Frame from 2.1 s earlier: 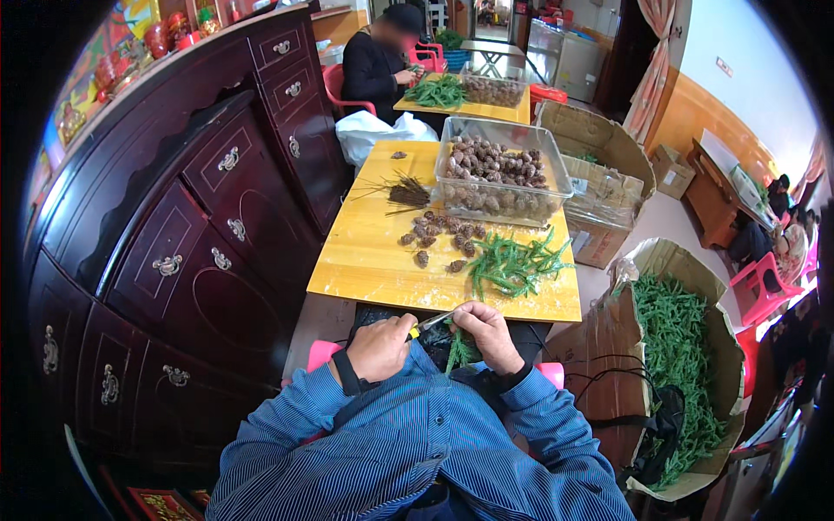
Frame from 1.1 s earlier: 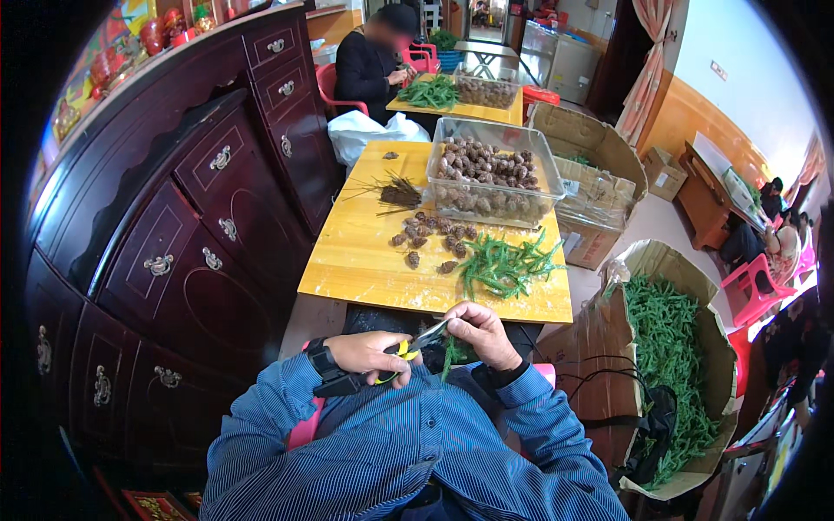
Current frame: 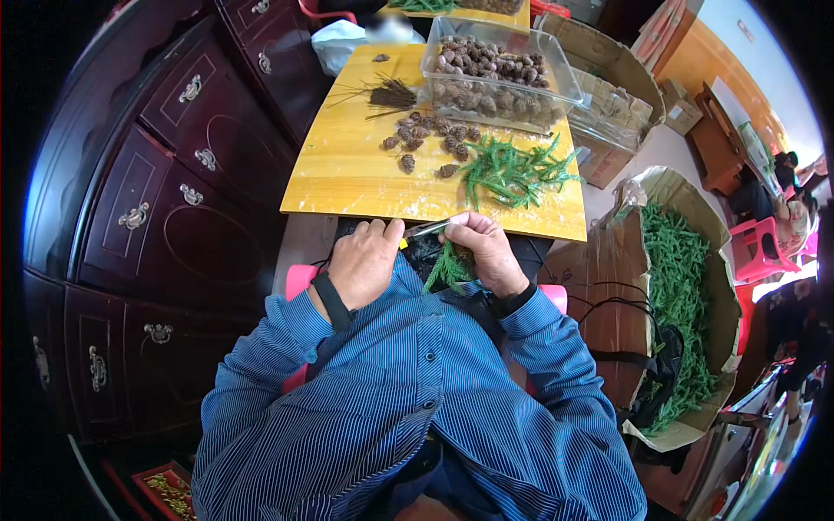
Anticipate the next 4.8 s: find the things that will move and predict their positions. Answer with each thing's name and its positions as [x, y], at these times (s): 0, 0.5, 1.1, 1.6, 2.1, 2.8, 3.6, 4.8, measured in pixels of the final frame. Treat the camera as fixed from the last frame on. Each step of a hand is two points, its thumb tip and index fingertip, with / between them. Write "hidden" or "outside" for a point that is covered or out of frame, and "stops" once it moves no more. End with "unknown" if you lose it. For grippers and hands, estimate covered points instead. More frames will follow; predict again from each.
yellow and black pliers: [405, 237] [386, 247] [313, 177] [300, 169] [355, 205] [374, 191] [371, 183] [371, 183]
green sprig with pine cone: [450, 264] [444, 268] [356, 166] stops
left hand: [390, 251]/[395, 228] [385, 256]/[387, 239] [323, 194]/[315, 185] [304, 179]/[299, 169] [369, 217]/[366, 200] [399, 205]/[384, 192] [455, 177]/[453, 164] [485, 193]/[487, 188]
right hand: [450, 229]/[449, 229] [441, 233]/[441, 233] [611, 361]/[571, 350] outside/[665, 501] [456, 177]/[459, 171] [466, 182]/[474, 159] [530, 164]/[539, 146] [567, 162]/[564, 150]

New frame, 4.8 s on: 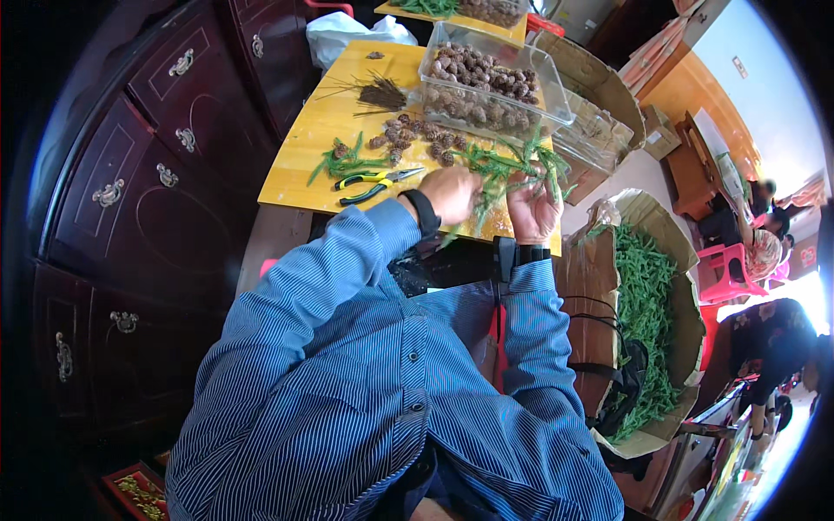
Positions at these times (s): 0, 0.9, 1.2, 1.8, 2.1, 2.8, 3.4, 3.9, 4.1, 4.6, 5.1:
green pine sprig: [511, 176] [482, 192] [464, 206] [449, 204] [444, 203] [444, 196] [442, 200] [442, 198] [442, 199] [458, 209] [456, 208]
small brown pine cone: hidden [451, 191] [448, 192] [426, 186] [424, 190] [404, 174] [424, 186] [426, 200] [415, 191] [380, 194] hidden
left hand: [466, 201]/[469, 195] [469, 211]/[470, 181] [451, 203]/[450, 175] [434, 199]/[431, 181] [427, 202]/[428, 193] [412, 193]/[406, 176] [426, 199]/[424, 184] [430, 201]/[437, 188] [420, 197]/[426, 182] [381, 181]/[395, 183] [446, 224]/[449, 228]
right hand: [550, 178]/[548, 166] [508, 182]/[497, 163] [486, 186]/[473, 158] [461, 183]/[459, 160] [460, 185]/[458, 164] [467, 184]/[465, 162] [462, 186]/[462, 165] [452, 191]/[459, 168] [454, 190]/[459, 168] [484, 193]/[477, 177] [470, 187]/[473, 173]

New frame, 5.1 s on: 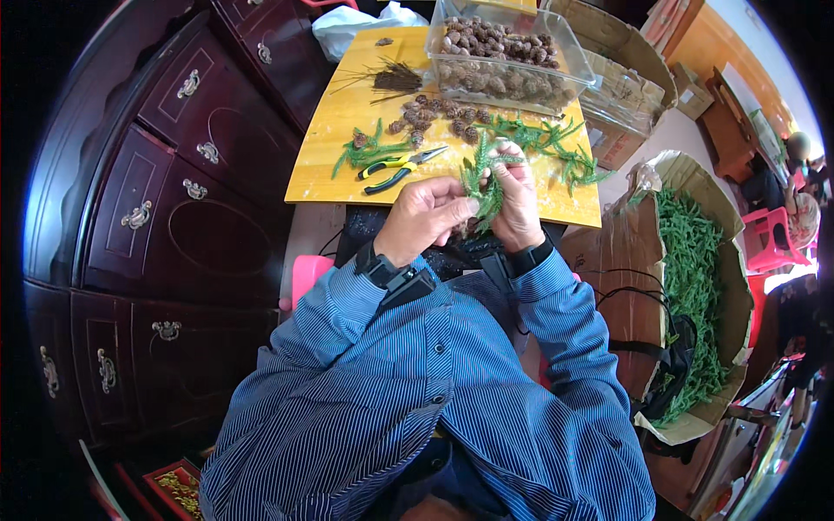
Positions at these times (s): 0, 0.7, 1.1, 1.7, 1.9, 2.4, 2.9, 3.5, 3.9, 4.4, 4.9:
green pine sprig: [482, 186] [450, 215] [463, 193] [457, 190] [458, 188] [462, 185] [457, 181] [453, 184] [454, 190] stops
small brown pine cone: hidden hidden hidden [416, 170] [425, 179] [434, 194] [442, 195] [439, 197] hidden hidden hidden
left hand: [471, 204]/[476, 208] [441, 209]/[439, 215] [416, 160]/[405, 154] [437, 176]/[411, 159] [441, 187]/[422, 173] [445, 198]/[443, 179] [443, 200]/[447, 183] [438, 200]/[443, 187] [439, 201]/[444, 190] [440, 207]/[445, 198] [439, 208]/[444, 197]
right hand: [496, 163]/[498, 148] [464, 192]/[457, 168] [478, 174]/[476, 157] [469, 179]/[464, 169] [471, 177]/[467, 169] [466, 182]/[467, 166] [461, 191]/[464, 173] [458, 193]/[464, 177] [461, 191]/[461, 186] [459, 191]/[456, 185] [461, 189]/[461, 180]

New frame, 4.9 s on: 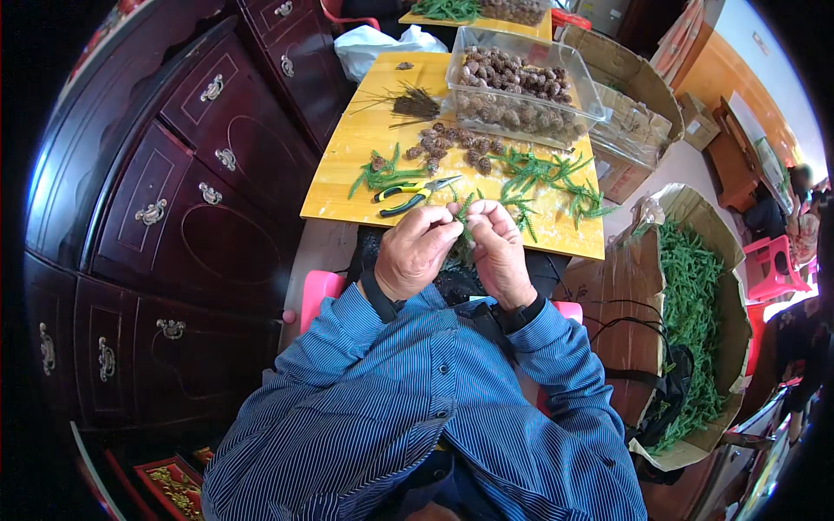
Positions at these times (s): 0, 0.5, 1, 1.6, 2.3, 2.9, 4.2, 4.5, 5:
green pine sprig: [465, 225] [459, 233] [459, 236] [461, 239] [452, 255] [452, 260] [455, 255] [451, 257] [453, 263]
left hand: [452, 236]/[457, 226] [448, 237]/[454, 227] [452, 239]/[457, 225] [450, 233]/[454, 228] [444, 238]/[444, 229] [440, 243]/[438, 238] [440, 235]/[442, 233] [436, 237]/[439, 225] [434, 242]/[437, 235]
right hand: [474, 219]/[474, 210] [468, 222]/[467, 210] [464, 223]/[462, 214] [466, 224]/[464, 220] [460, 225]/[462, 221] [451, 232]/[462, 215] [457, 232]/[454, 241] [454, 236]/[454, 249] [448, 246]/[452, 256]

